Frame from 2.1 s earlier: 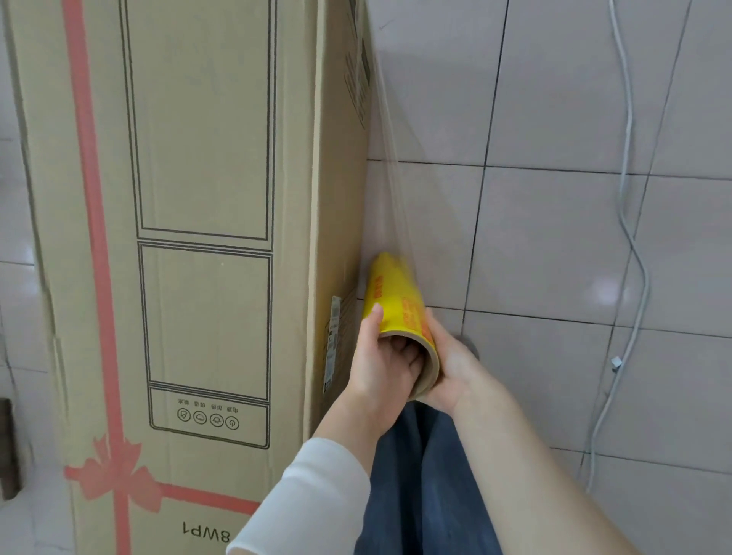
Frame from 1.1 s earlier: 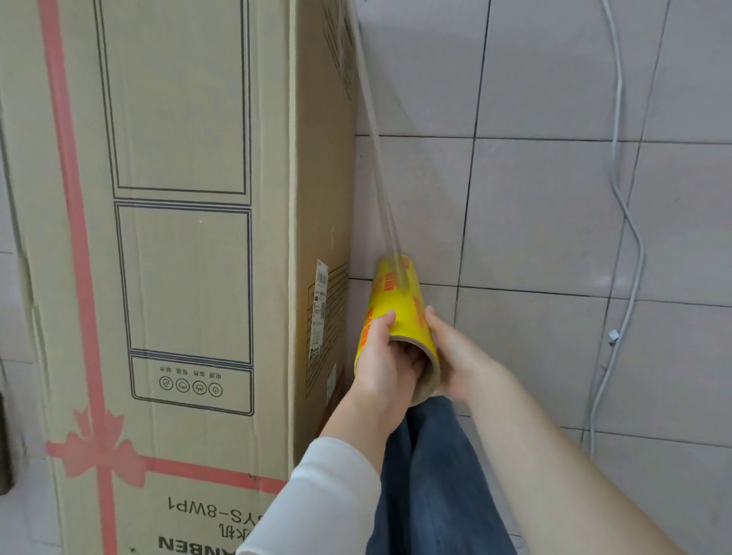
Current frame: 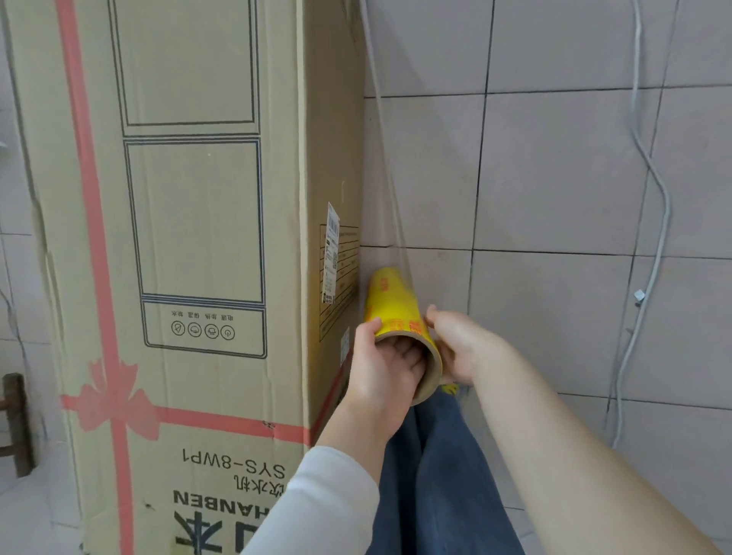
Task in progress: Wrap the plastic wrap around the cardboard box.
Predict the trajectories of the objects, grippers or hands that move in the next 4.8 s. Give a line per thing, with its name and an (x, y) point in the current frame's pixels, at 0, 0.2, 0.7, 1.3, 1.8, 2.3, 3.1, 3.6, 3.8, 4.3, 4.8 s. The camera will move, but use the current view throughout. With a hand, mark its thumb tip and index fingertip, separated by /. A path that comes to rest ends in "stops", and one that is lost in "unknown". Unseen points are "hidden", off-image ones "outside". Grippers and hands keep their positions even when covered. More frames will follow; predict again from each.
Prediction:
yellow roll of plastic wrap: (398, 323) (390, 330) (401, 355) (397, 345) (394, 402) (384, 415) (390, 477) (380, 492) (379, 517) (383, 542) outside
left hand: (385, 318)/(420, 316) (368, 326)/(407, 323) (380, 340)/(417, 345) (391, 333)/(396, 298) (373, 414)/(370, 406) (355, 421)/(356, 401) (368, 502)/(368, 467) (359, 501)/(358, 458) (358, 551)/(358, 516) (358, 538)/(367, 499) outside/(366, 553)
right hand: (422, 306)/(407, 330) (411, 321)/(384, 343) (425, 328)/(406, 336) (425, 344)/(429, 315) (400, 381)/(401, 354) (406, 407)/(416, 380) (413, 455)/(417, 432) (414, 508)/(412, 466) (402, 510)/(406, 485) (416, 541)/(413, 498) outside/(399, 519)

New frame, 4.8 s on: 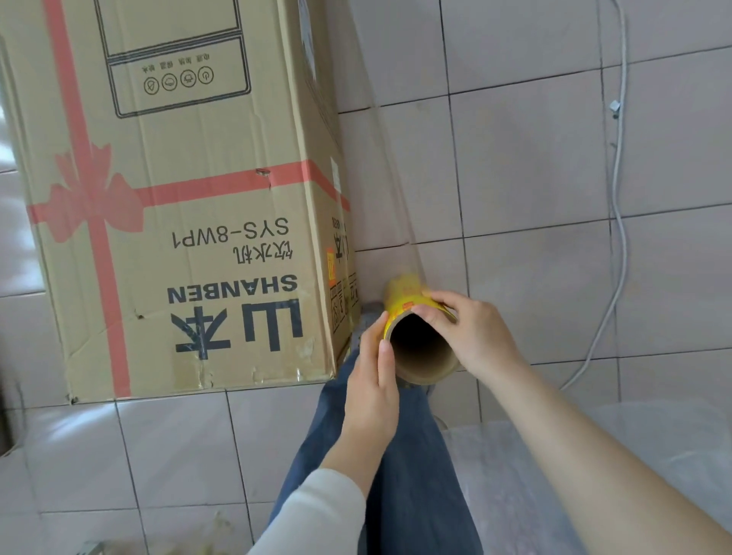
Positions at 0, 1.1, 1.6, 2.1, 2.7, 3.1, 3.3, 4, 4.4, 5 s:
yellow roll of plastic wrap: (416, 328) (382, 393) (354, 419) (320, 442) (263, 460) (229, 463) (206, 454) (144, 450) (126, 439) (72, 439)
left hand: (388, 333)/(392, 309) (363, 414)/(366, 391) (332, 432)/(342, 399) (300, 441)/(317, 412) (250, 450)/(268, 424) (215, 450)/(237, 422) (199, 446)/(222, 411) (132, 433)/(159, 423) (104, 425)/(123, 406) (52, 431)/(79, 415)
right hand: (413, 302)/(422, 288) (407, 394)/(414, 368) (376, 427)/(390, 400) (335, 450)/(364, 438) (278, 469)/(318, 453) (251, 469)/(268, 447) (215, 461)/(254, 442) (156, 450)/(203, 444) (137, 459)/(160, 442) (76, 474)/(111, 453)

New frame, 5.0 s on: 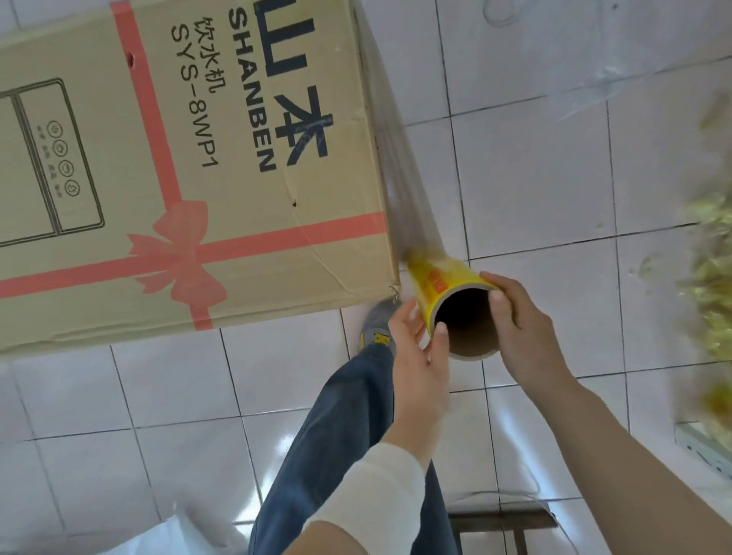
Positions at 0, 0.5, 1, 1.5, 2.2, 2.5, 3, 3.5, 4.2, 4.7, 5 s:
yellow roll of plastic wrap: (453, 303) (415, 345) (345, 378) (317, 404) (245, 418) (237, 418) (180, 413) (147, 426) (106, 415) (87, 425) (68, 438)
left hand: (441, 324)/(424, 299) (395, 342)/(397, 319) (327, 370)/(325, 354) (295, 403)/(298, 386) (222, 415)/(237, 397) (214, 420)/(217, 397) (156, 418)/(164, 395) (129, 417)/(130, 405) (73, 411)/(116, 388) (74, 418)/(92, 385) (43, 437)/(74, 405)
right hand: (489, 284)/(477, 271) (445, 329)/(447, 313) (366, 364)/(384, 345) (332, 399)/(341, 372) (256, 410)/(284, 396) (252, 433)/(277, 413) (191, 408)/(216, 407) (157, 415)/(205, 405) (103, 410)/(159, 401) (108, 439)/(129, 423) (68, 426)/(120, 427)

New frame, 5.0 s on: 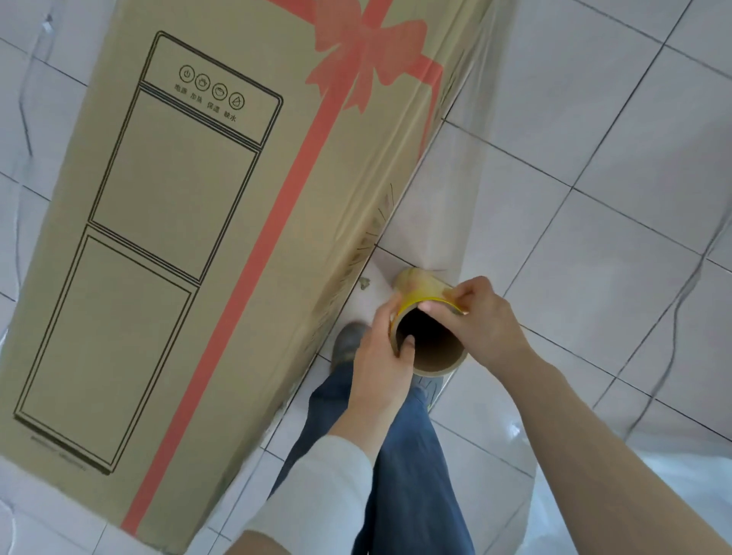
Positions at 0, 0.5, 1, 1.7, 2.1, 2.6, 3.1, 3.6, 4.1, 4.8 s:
yellow roll of plastic wrap: (427, 320) (407, 329) (393, 363) (349, 399) (321, 429) (323, 436) (312, 475) (307, 494) (309, 510) (272, 531)
left hand: (410, 332)/(402, 290) (396, 321)/(395, 294) (380, 359)/(379, 327) (340, 387)/(343, 347) (293, 435)/(296, 425) (309, 420)/(322, 395) (288, 493)/(290, 454) (287, 500)/(300, 464) (298, 504)/(309, 465) (265, 534)/(260, 493)
right hand: (418, 301)/(449, 292) (439, 308)/(434, 306) (415, 344)/(423, 327) (363, 379)/(371, 363) (333, 418)/(349, 400) (346, 427)/(346, 404) (321, 459)/(333, 438) (333, 489)/(343, 467) (315, 498)/(332, 470) (291, 527)/(304, 501)

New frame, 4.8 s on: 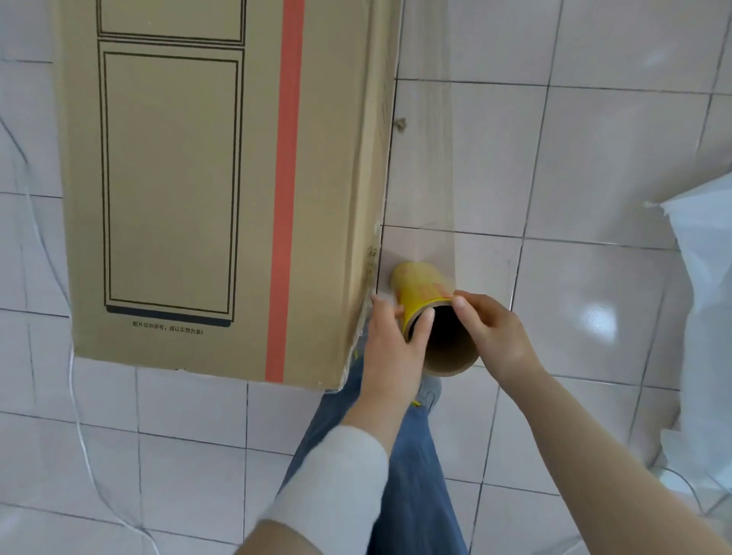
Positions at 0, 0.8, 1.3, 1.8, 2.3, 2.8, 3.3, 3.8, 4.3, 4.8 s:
yellow roll of plastic wrap: (433, 317) (441, 361) (410, 410) (408, 413) (367, 435) (321, 462) (295, 465) (259, 458) (230, 461) (189, 433)
left hand: (429, 307)/(400, 291) (430, 352)/(423, 326) (391, 422)/(386, 403) (394, 415)/(389, 398) (350, 432)/(353, 416) (299, 461)/(306, 441) (279, 480)/(278, 466) (233, 476)/(255, 450) (207, 480)/(234, 448) (153, 444)/(157, 436)
right hand: (454, 295)/(451, 287) (463, 339)/(459, 330) (419, 387)/(427, 376) (447, 416)/(446, 395) (390, 426)/(397, 400) (330, 447)/(340, 420) (324, 450)/(300, 454) (289, 439)/(261, 435) (265, 439)/(241, 439) (223, 421)/(209, 409)

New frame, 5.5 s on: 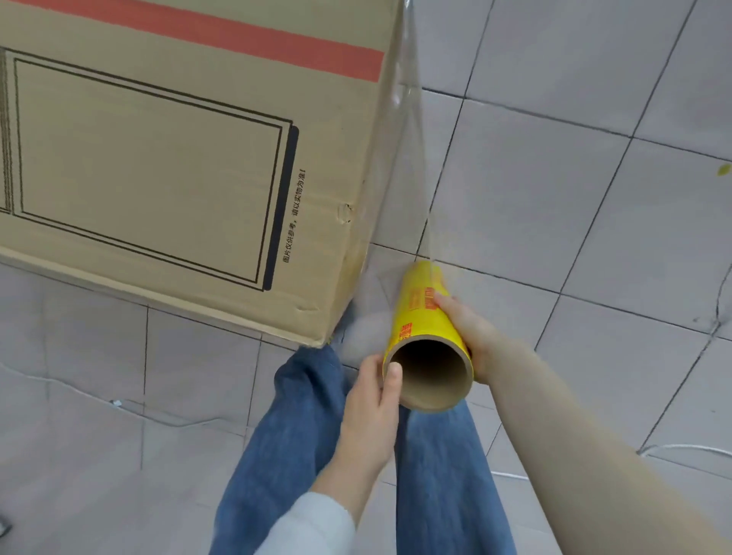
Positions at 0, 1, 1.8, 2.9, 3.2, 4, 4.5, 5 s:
yellow roll of plastic wrap: (427, 334) (353, 369) (290, 392) (195, 373) (192, 368) (150, 364) (110, 344) (68, 328)
left hand: (397, 353)/(401, 347) (342, 383)/(351, 340) (262, 409)/(292, 364) (147, 391)/(173, 370) (162, 395)/(195, 367) (138, 374)/(176, 352) (68, 348)/(104, 322) (31, 323)/(66, 308)
right hand: (427, 292)/(428, 300) (390, 340)/(368, 350) (328, 376)/(297, 367) (247, 354)/(226, 349) (242, 349)/(220, 340) (194, 371)/(173, 353) (161, 337)/(166, 326) (104, 334)/(88, 312)

